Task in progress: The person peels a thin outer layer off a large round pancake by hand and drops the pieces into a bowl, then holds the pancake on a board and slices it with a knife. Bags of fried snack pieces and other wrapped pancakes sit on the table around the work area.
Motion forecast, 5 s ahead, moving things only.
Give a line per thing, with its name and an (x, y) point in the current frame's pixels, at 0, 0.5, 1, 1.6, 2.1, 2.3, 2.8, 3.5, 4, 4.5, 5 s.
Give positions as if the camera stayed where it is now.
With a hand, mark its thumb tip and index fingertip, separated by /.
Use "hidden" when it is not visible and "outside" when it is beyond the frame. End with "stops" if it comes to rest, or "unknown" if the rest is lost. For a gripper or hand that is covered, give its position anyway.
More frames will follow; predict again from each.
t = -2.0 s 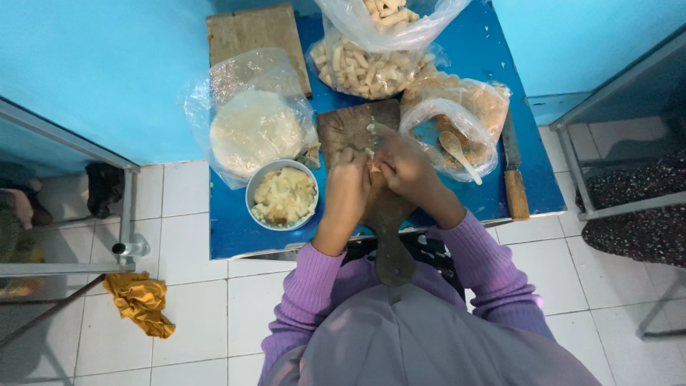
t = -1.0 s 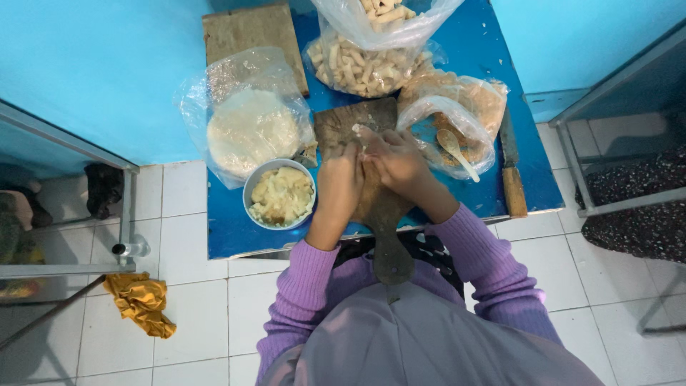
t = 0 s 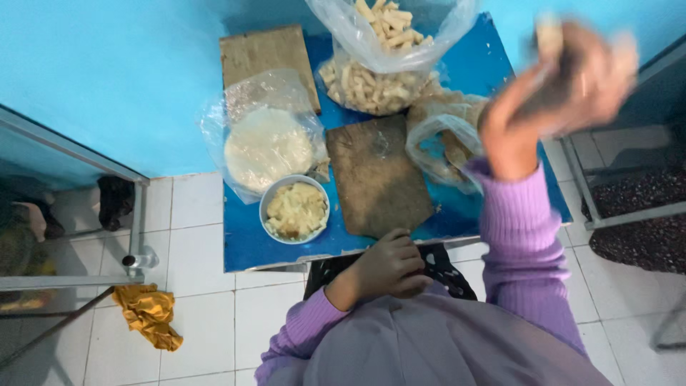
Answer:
clear plastic pancake bag: (264, 129) (268, 129) (304, 204) (319, 213) (323, 214) (325, 211) (330, 211) (328, 208) (277, 130) (277, 130) (265, 131)
stack of thin pancakes: (268, 147) (268, 147) (268, 147) (268, 147) (268, 144) (269, 139) (272, 141) (307, 51) (379, 42) (432, 131) (381, 183)
left hand: (430, 284)/(417, 272) (417, 288)/(409, 272) (272, 207)/(249, 174) (320, 255)/(330, 242) (323, 253)/(333, 241) (321, 252)/(332, 239) (305, 214)/(280, 167) (298, 204)/(294, 174) (242, 109)/(210, 78) (267, 98)/(258, 80) (335, 215)/(365, 188)
right hand: (535, 53)/(589, 40) (272, 113)/(263, 49) (382, 177)/(321, 192) (273, 198)/(224, 143) (273, 177)/(220, 138) (278, 158)/(232, 122) (286, 130)/(257, 87) (325, 37)/outside (410, 19)/outside (461, 113)/(459, 41) (380, 256)/(384, 215)

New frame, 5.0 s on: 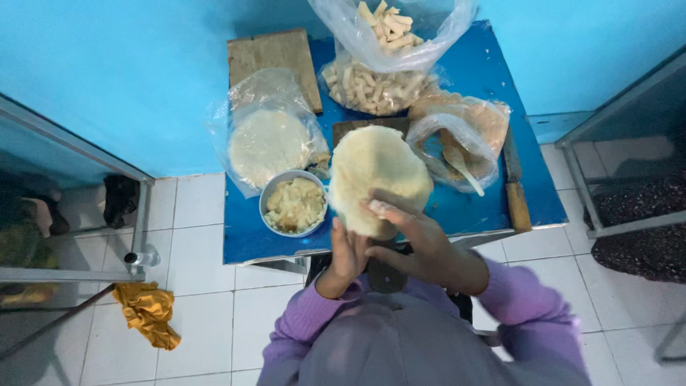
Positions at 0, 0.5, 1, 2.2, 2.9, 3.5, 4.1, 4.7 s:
stack of thin pancakes: (378, 180) (373, 197) (366, 202) (368, 204) (376, 204) (391, 215) (371, 208) (365, 215)
left hand: (334, 214)/(364, 189) (351, 236)/(363, 211) (349, 230)/(355, 214) (354, 232)/(358, 203) (361, 244)/(360, 210) (368, 229)/(366, 239) (358, 239)/(355, 243) (367, 228)/(355, 221)
right hand: (377, 254)/(382, 212) (365, 235)/(389, 205) (382, 212)/(401, 179) (376, 237)/(390, 218) (374, 231)/(401, 210) (374, 246)/(408, 202) (373, 247)/(404, 209) (385, 223)/(402, 180)

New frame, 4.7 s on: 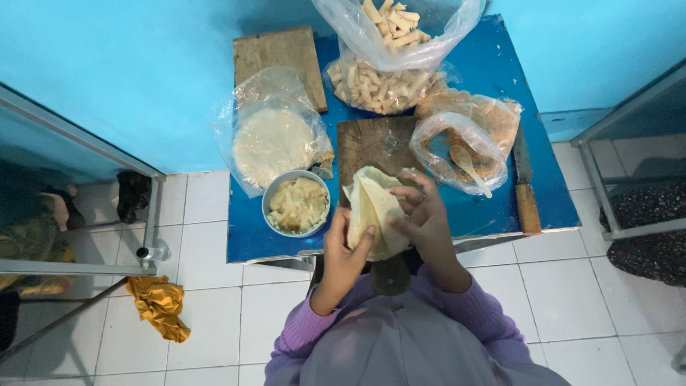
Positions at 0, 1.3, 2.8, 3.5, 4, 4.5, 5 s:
stack of thin pancakes: (370, 214) (281, 252) (368, 226) (377, 225) (381, 226) (381, 232) (386, 234)
single thin round pancake: hidden (376, 215) (382, 179) stops
left hand: (372, 228)/(360, 221) (245, 255)/(252, 236) (363, 242)/(357, 220) (372, 243)/(366, 231) (378, 245)/(370, 240) (379, 247)/(368, 233) (385, 251)/(383, 242)
right hand: (391, 223)/(409, 179) (420, 192)/(420, 157) (373, 272)/(390, 237) (381, 260)/(399, 227) (395, 239)/(412, 210) (393, 247)/(410, 214) (390, 256)/(407, 218)

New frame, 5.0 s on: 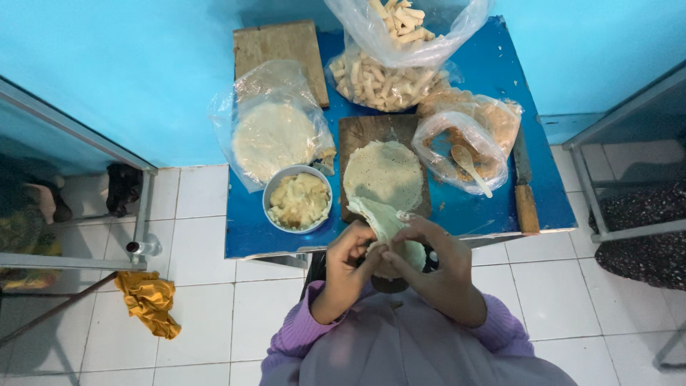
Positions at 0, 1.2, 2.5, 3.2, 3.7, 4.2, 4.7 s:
stack of thin pancakes: (385, 232) (390, 238) (279, 274) (300, 266) (324, 262) (328, 261) (330, 260)
single thin round pancake: hidden hidden (410, 130) (382, 177) stops
left hand: (383, 248)/(381, 240) (389, 261)/(381, 248) (235, 280)/(249, 238) (267, 270)/(281, 224) (296, 263)/(306, 221) (303, 261)/(311, 219) (307, 259)/(312, 219)
right hand: (388, 254)/(407, 217) (400, 256)/(418, 194) (433, 139)/(436, 112) (380, 223)/(374, 194) (403, 189)/(406, 158) (377, 186)/(378, 152) (373, 215)/(370, 180)

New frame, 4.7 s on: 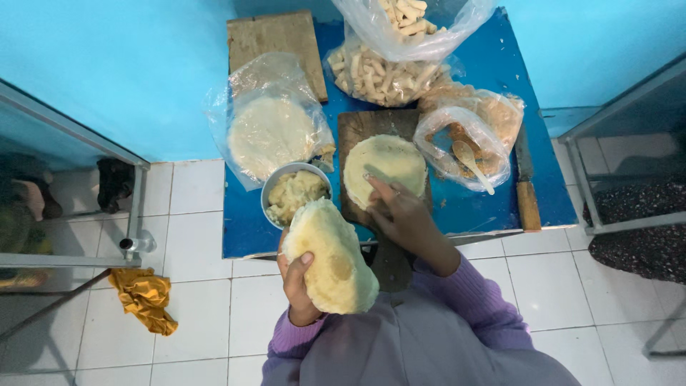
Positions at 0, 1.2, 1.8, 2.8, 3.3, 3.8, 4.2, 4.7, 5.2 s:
stack of thin pancakes: (329, 257) (384, 221) (388, 221) (388, 222) (386, 226) (388, 231) (341, 225) (276, 97) (270, 120)
single thin round pancake: hidden hidden hidden hidden hidden (416, 229) (435, 220) (447, 229) (410, 247)
left hand: (306, 257)/(311, 216) (373, 237)/(372, 216) (383, 240)/(375, 222) (388, 241)/(380, 229) (383, 234)/(378, 229) (380, 236)/(376, 232) (311, 230)/(301, 210) (250, 72)/(245, 66) (367, 227)/(373, 185)
right hand: (372, 212)/(370, 176) (388, 256)/(408, 221) (398, 239)/(414, 218) (400, 235)/(415, 198) (406, 233)/(415, 196) (418, 226)/(436, 185) (469, 219)/(485, 180) (478, 216)/(501, 178) (436, 221)/(440, 178)

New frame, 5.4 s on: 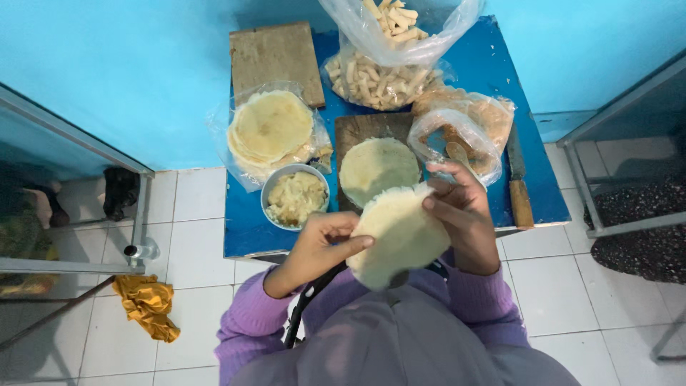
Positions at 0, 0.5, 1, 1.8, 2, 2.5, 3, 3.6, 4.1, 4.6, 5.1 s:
single thin round pancake: (399, 234) (395, 211) (378, 221) (396, 215) (402, 213) (393, 217) (396, 221) (390, 236) (397, 240) (392, 242) (386, 244)
left hand: (370, 243)/(377, 233) (365, 232)/(367, 220) (367, 213)/(377, 199) (390, 216)/(369, 202) (401, 230)/(388, 220) (392, 232)/(387, 226) (391, 244)/(380, 229) (396, 240)/(389, 233) (391, 244)/(380, 242) (395, 249)/(380, 235) (383, 238)/(375, 236)
right hand: (426, 206)/(431, 169) (421, 186)/(431, 155) (404, 275)/(389, 273) (416, 212)/(434, 185) (405, 224)/(423, 196) (418, 221)/(422, 188) (407, 230)/(425, 207) (398, 247)/(412, 216) (395, 254)/(410, 201) (402, 249)/(416, 217) (405, 243)/(416, 190)

